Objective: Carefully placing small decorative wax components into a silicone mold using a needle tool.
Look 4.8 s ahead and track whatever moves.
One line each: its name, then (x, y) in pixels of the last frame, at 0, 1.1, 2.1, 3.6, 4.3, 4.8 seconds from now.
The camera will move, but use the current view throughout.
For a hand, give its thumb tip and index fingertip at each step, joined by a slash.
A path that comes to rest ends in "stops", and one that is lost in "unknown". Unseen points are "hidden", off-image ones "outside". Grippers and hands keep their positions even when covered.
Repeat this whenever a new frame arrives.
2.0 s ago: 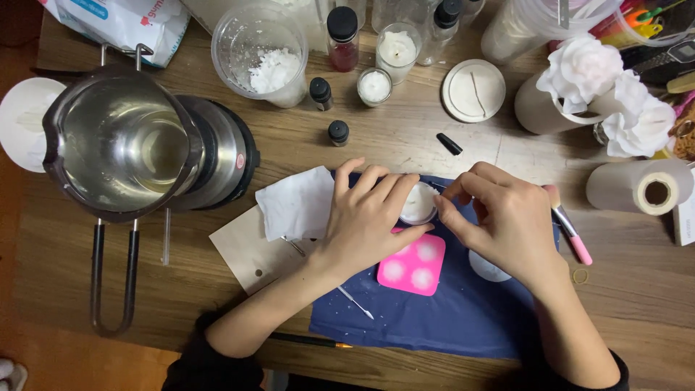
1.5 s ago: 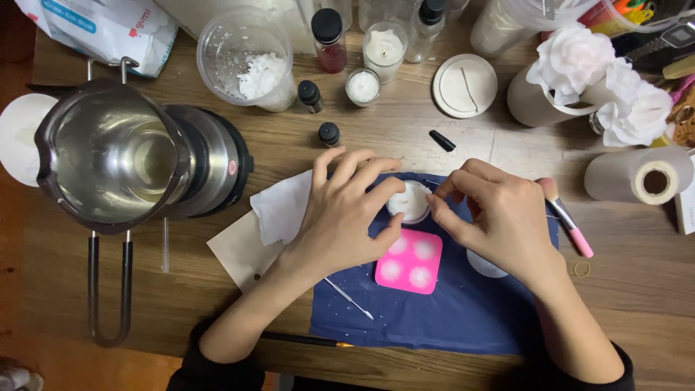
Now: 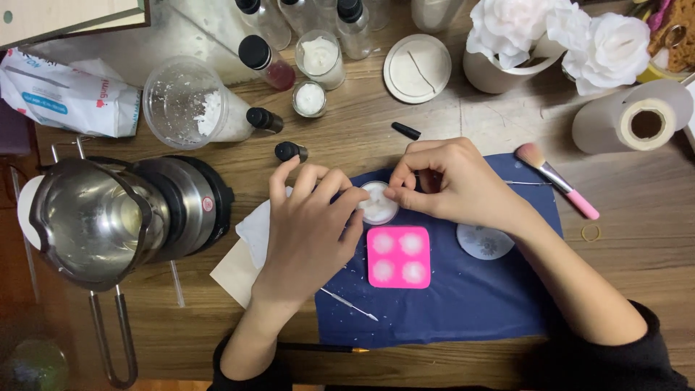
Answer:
small white wax snowflake: hidden hidden hidden (430, 116) (383, 199) (385, 199)
left hand: (358, 211)/(365, 202) (384, 197)/(375, 205) (383, 190)/(369, 207) (326, 174)/(339, 161) (358, 192)/(355, 198) (381, 210)/(366, 204)
right hand: (391, 196)/(394, 193) (396, 194)/(394, 197) (395, 192)/(395, 189) (427, 131)/(434, 110) (389, 214)/(378, 195) (389, 211)/(387, 190)

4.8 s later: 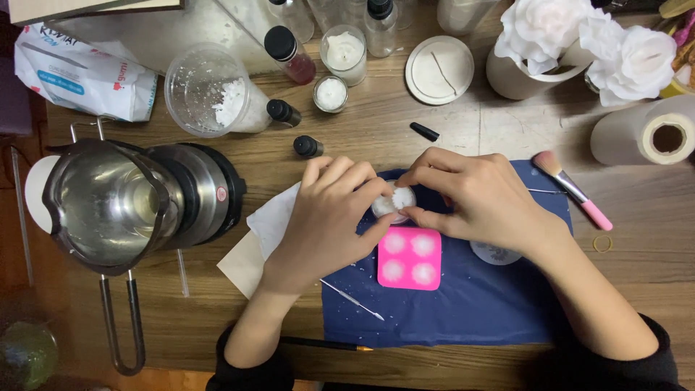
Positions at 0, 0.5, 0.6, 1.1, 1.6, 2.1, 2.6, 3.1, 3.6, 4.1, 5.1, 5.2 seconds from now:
left hand: (398, 208)/(384, 201) (398, 201)/(381, 203) (398, 201)/(383, 203) (397, 202)/(380, 200) (392, 200)/(381, 199) (391, 198)/(382, 199) (389, 199)/(378, 200) (386, 205)/(377, 195) (404, 207)/(380, 202) (407, 200)/(379, 205) (408, 198)/(390, 193) (411, 207)/(388, 192)
right hand: (405, 210)/(404, 189) (405, 210)/(402, 188) (406, 209)/(403, 188) (404, 209)/(403, 188) (401, 209)/(404, 186) (400, 208)/(406, 188) (396, 211)/(403, 187) (421, 201)/(415, 178) (434, 187)/(431, 171) (433, 188)/(427, 174) (411, 194)/(407, 181) (413, 193)/(409, 180)

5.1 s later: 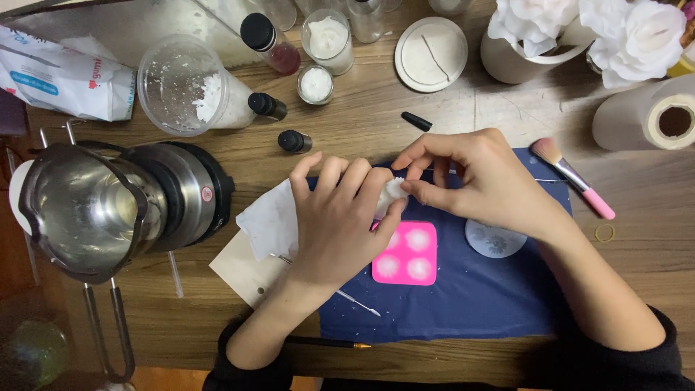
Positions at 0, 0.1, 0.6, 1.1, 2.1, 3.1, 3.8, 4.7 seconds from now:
left hand: (399, 191)/(379, 188) (402, 202)/(377, 186) (374, 206)/(371, 181) (387, 209)/(379, 177) (388, 179)/(387, 185) (393, 182)/(394, 173) (395, 183)/(402, 182) (391, 181)/(398, 180)

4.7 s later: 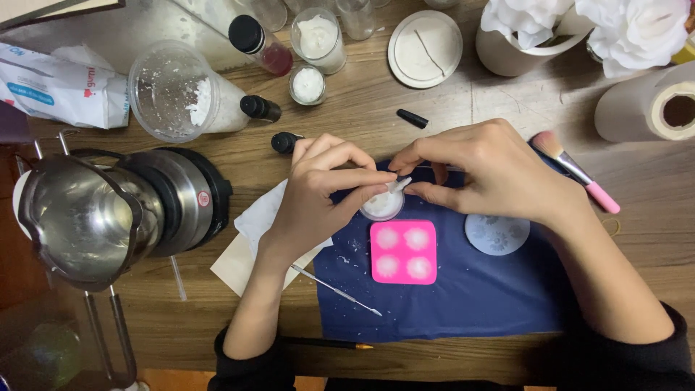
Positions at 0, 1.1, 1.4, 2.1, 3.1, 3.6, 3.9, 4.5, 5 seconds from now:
small white wax snowflake: (401, 185) (400, 185) (400, 183) (401, 183) (396, 183) (401, 180) (401, 184) (403, 217) (398, 200)
left hand: (388, 184)/(395, 182) (385, 184)/(384, 173) (399, 234)/(382, 173) (394, 215)/(386, 178) (351, 190)/(363, 179) (392, 224)/(386, 159) (396, 229)/(388, 165) (403, 240)/(401, 219) (394, 223)/(410, 217)
right hand: (413, 191)/(397, 170) (406, 190)/(400, 178) (405, 188)/(399, 176) (410, 191)/(397, 170) (399, 194)/(396, 184) (409, 191)/(399, 184) (404, 189)/(400, 184) (413, 211)/(418, 206) (405, 227)/(409, 216)

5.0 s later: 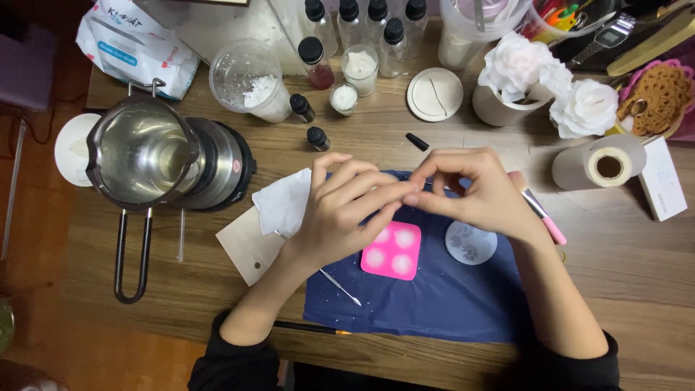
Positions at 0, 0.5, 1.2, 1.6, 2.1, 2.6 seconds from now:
left hand: (398, 195)/(413, 187) (390, 180)/(393, 171) (389, 177)/(388, 164) (345, 143)/(361, 133) (348, 159)/(325, 189) (332, 190)/(345, 168)
right hand: (406, 200)/(411, 192) (404, 177)/(402, 177) (425, 179)/(421, 163) (466, 138)/(467, 119) (441, 160)/(453, 162) (460, 182)/(467, 187)

